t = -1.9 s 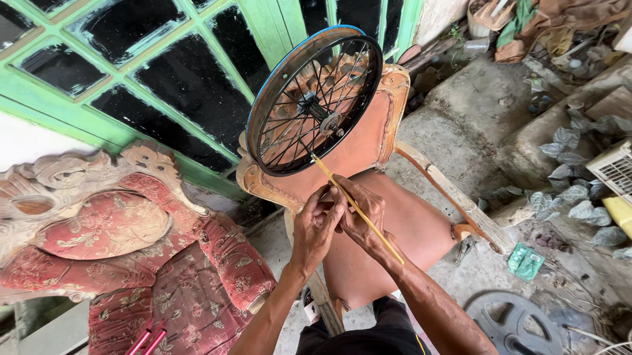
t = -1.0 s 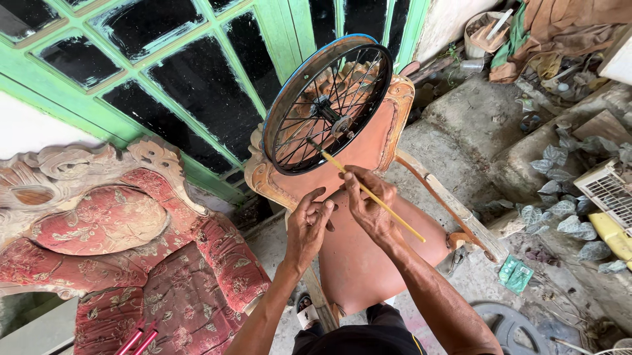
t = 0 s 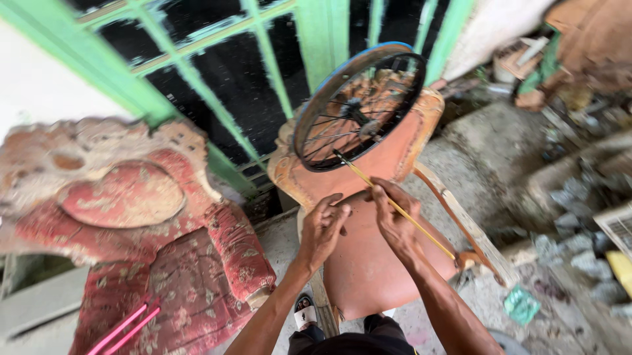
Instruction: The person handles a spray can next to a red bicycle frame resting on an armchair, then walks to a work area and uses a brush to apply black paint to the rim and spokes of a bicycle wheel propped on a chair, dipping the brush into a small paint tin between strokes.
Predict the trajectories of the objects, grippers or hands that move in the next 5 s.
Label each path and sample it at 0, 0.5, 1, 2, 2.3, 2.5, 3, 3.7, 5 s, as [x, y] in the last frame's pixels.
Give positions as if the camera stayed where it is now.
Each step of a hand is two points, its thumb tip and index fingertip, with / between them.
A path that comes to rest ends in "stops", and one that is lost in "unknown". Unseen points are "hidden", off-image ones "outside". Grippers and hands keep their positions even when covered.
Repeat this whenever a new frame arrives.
long wooden-handled paintbrush: [394, 204] [390, 216] [355, 288] outside outside outside outside hidden hidden
left hand: [346, 209]/[343, 197] [341, 228]/[340, 219] [313, 288]/[315, 276] outside outside outside outside outside outside
right hand: [374, 187]/[373, 178] [360, 207]/[357, 199] [334, 279]/[337, 267] outside outside outside outside unknown

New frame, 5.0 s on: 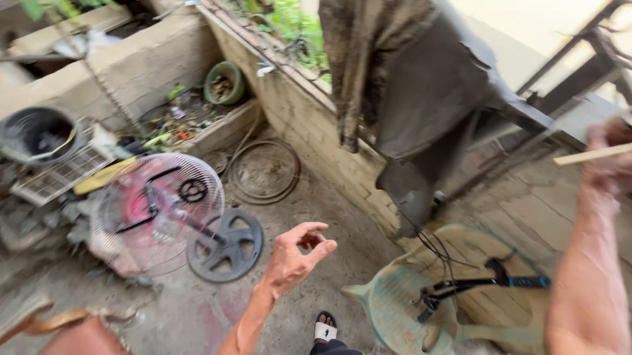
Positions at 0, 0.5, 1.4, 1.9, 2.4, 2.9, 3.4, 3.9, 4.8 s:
long wooden-handled paintbrush: hidden [467, 191] outside outside outside outside outside outside outside
small paint tin: hidden [464, 154] outside outside outside outside outside outside outside
round paint tin lid: hidden [466, 143] outside outside outside outside outside outside outside
left hand: [332, 244]/[325, 227] [324, 242]/[310, 216] outside outside outside outside outside outside outside

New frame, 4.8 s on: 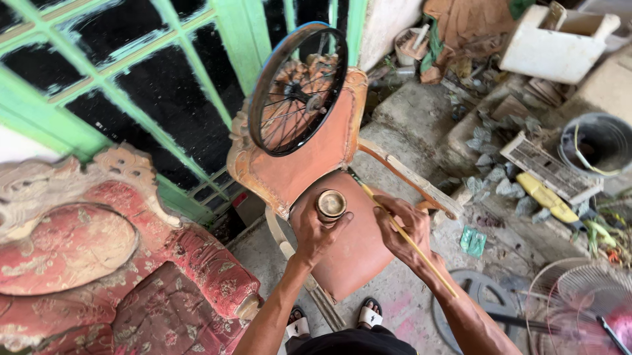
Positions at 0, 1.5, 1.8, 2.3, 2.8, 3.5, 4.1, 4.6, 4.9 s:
long wooden-handled paintbrush: [402, 232] [422, 275] [413, 260] [396, 243] [380, 227] [374, 219] [373, 217] [374, 215] [370, 211]
small paint tin: [330, 207] [367, 231] [356, 223] [337, 214] [324, 204] [320, 200] stops
round paint tin lid: [332, 203] [370, 228] [359, 221] [340, 211] [326, 201] [320, 197] stops
left hand: [350, 214]/[336, 199] [388, 247]/[376, 221] [377, 237]/[363, 212] [359, 225]/[344, 204] [347, 213]/[331, 196] [342, 208]/[322, 188] [341, 204]/[321, 184] [343, 204]/[324, 188] [341, 203]/[323, 189]
right hand: [379, 207]/[378, 198] [409, 253]/[415, 242] [396, 239]/[401, 228] [378, 224]/[381, 211] [362, 211]/[364, 198] [354, 205]/[356, 194] [352, 203]/[353, 192] stops

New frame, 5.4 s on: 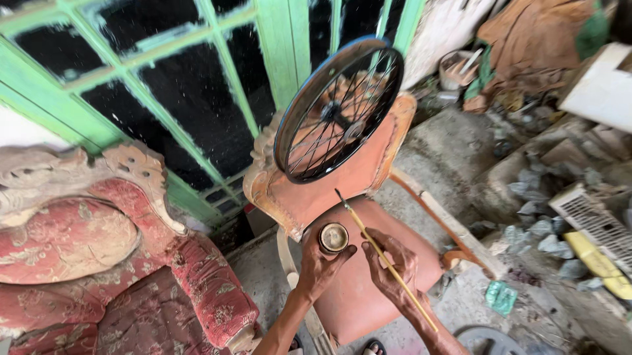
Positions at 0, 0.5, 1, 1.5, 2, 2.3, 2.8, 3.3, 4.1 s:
long wooden-handled paintbrush: [386, 260] [370, 249] [371, 241] [378, 233] [388, 225] [386, 217] [425, 242] [378, 238] [415, 250]
small paint tin: [332, 241] [311, 232] [312, 222] [316, 217] [325, 209] [329, 210] [340, 219] [357, 234] [393, 248]
round paint tin lid: [334, 238] [312, 230] [313, 220] [316, 214] [326, 207] [330, 207] [341, 216] [360, 232] [398, 246]
left hand: [355, 249]/[338, 228] [329, 237]/[309, 210] [328, 228]/[308, 201] [332, 221]/[318, 198] [342, 213]/[329, 203] [346, 214]/[334, 204] [355, 223]/[344, 210] [366, 245]/[361, 225] [402, 257]/[401, 237]
right hand: [366, 244]/[368, 233] [355, 234]/[357, 226] [355, 225]/[357, 218] [363, 215]/[366, 209] [375, 208]/[376, 201] [376, 203]/[377, 196] [398, 223]/[395, 218] [362, 244]/[365, 219] [400, 256]/[398, 230]

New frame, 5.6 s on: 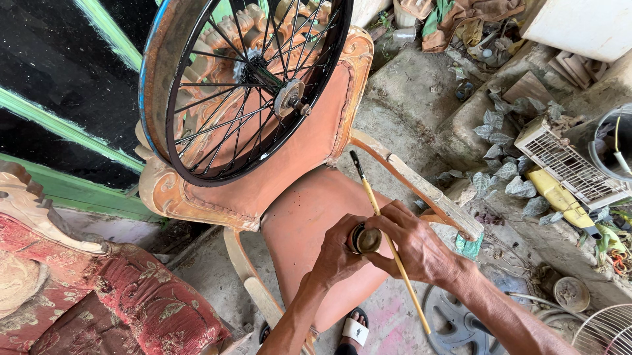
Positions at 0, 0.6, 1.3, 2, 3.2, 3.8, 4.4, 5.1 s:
long wooden-handled paintbrush: [390, 243] [418, 251] [450, 264] [471, 228] [422, 241] [407, 238] [396, 238] [391, 245]
small paint tin: [361, 240] [369, 238] [371, 244] [353, 246] [324, 228] [319, 228] [319, 227] [323, 238]
round paint tin lid: [368, 240] [389, 240] [426, 237] [458, 216] stops
left hand: [376, 248]/[368, 227] [391, 253]/[378, 228] [389, 255]/[379, 232] [370, 255]/[362, 236] [340, 235]/[321, 215] [334, 234]/[316, 215] [333, 235]/[315, 217] [334, 244]/[318, 226]
right hand: [371, 256]/[370, 226] [385, 253]/[401, 229] [422, 247]/[438, 231] [451, 225]/[469, 214] [404, 228]/[405, 216] [387, 230]/[387, 222] [372, 229]/[370, 226] [352, 237]/[353, 237]

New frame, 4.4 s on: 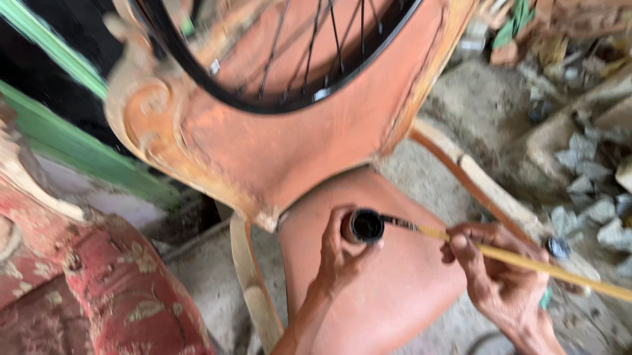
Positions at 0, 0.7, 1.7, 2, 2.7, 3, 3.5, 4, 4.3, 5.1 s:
long wooden-handled paintbrush: [506, 256] [492, 268] [500, 274] [508, 281] [493, 198] [451, 162] [438, 147] [437, 150] [439, 147] [436, 156]
small paint tin: [362, 227] [366, 243] [369, 246] [363, 237] [336, 215] [337, 214] [339, 216] [338, 215] [334, 216] [331, 217]
left hand: [381, 241]/[359, 210] [381, 256]/[361, 224] [384, 261]/[364, 229] [383, 251]/[358, 220] [356, 227]/[336, 201] [356, 225]/[335, 198] [357, 227]/[337, 202] [357, 228]/[336, 203] [354, 228]/[333, 201] [351, 230]/[330, 201]
right hand: [460, 235]/[454, 231] [420, 245]/[420, 246] [420, 249]/[419, 248] [429, 250]/[427, 245] [462, 145]/[462, 125] [417, 121]/[425, 103] [406, 107]/[411, 87] [403, 109]/[408, 88] [405, 110]/[413, 90] [402, 117]/[405, 98]

